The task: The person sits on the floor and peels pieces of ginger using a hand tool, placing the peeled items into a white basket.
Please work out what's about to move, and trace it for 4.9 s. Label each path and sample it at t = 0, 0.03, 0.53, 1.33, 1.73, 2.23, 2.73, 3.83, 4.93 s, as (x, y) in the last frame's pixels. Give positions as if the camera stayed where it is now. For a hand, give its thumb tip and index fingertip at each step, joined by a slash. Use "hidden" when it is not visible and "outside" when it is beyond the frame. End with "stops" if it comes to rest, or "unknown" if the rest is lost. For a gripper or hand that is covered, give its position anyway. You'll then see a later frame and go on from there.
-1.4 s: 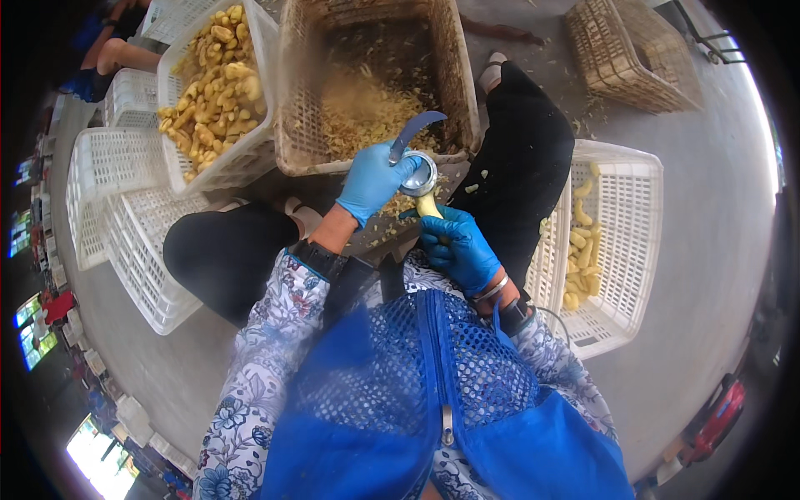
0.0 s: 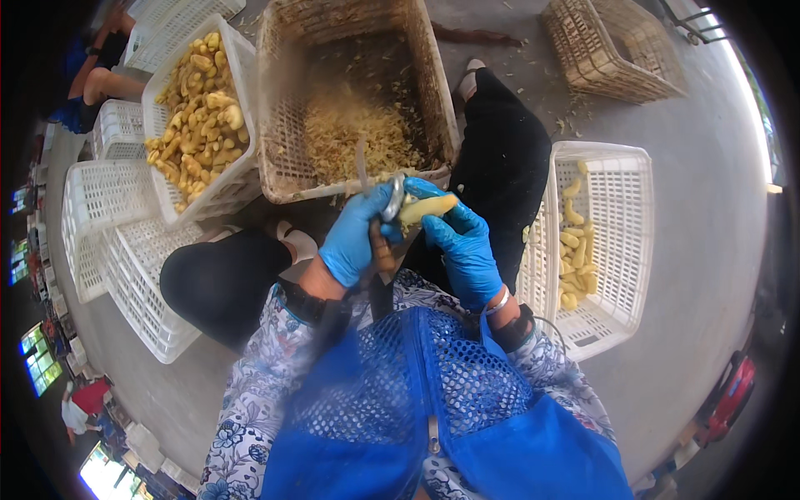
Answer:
pale yellow ginger piece: (426, 207) (431, 206) (444, 222) (445, 238) (455, 221) (429, 195) (403, 236) (412, 240) (425, 234)
curved knife with wooden handle: (369, 203) (372, 202) (403, 194) (403, 209) (342, 199) (343, 188) (324, 175) (361, 173) (333, 197)
round metal scraper: (394, 199) (398, 206) (405, 188) (401, 188) (377, 212) (381, 199) (368, 187) (394, 188) (352, 201)
left hand: (388, 191)/(408, 195) (393, 195)/(413, 201) (398, 201)/(396, 180) (387, 192)/(384, 183) (372, 197)/(375, 202) (374, 185)/(382, 197) (356, 174)/(361, 179) (385, 173)/(385, 173) (350, 195)/(336, 190)
right hand: (428, 219)/(419, 191) (430, 215)/(420, 189) (449, 205)/(421, 208) (439, 221)/(422, 234) (482, 183)/(438, 189) (440, 186)/(426, 166) (390, 244)/(384, 239) (408, 234)/(388, 245) (436, 224)/(401, 242)

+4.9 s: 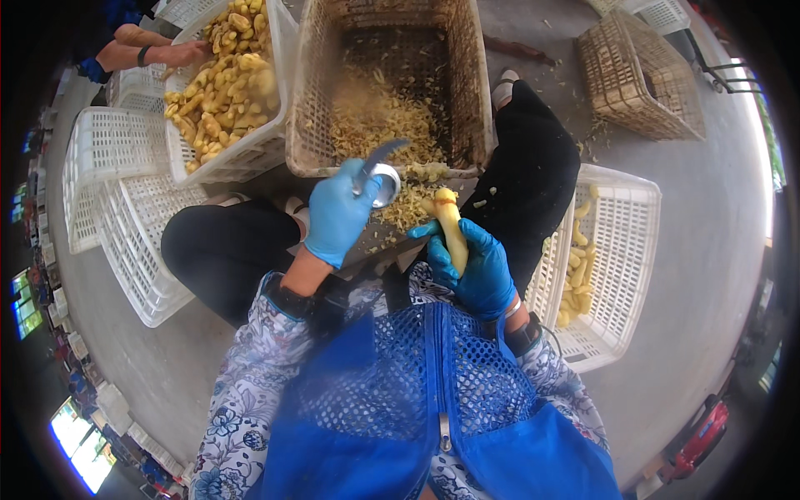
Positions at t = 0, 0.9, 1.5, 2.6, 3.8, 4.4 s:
pale yellow ginger piece: (451, 230) (448, 230) (434, 253) (433, 258) (440, 267) (451, 244)
curved knife with wooden handle: (362, 179) (361, 163) (352, 139) (401, 193) (387, 203) (404, 179)
round metal scraper: (381, 186) (402, 185) (381, 156) (420, 222) (415, 228) (435, 208)
left hand: (381, 180)/(366, 172) (392, 169)/(398, 173) (381, 149)/(378, 156) (425, 212)/(422, 197) (412, 219)/(414, 210) (432, 193)/(430, 187)
right hand: (464, 221)/(426, 235) (468, 222)/(425, 218) (449, 252)/(418, 250) (437, 273)/(438, 241) (436, 284)/(440, 256) (441, 256)/(437, 236)

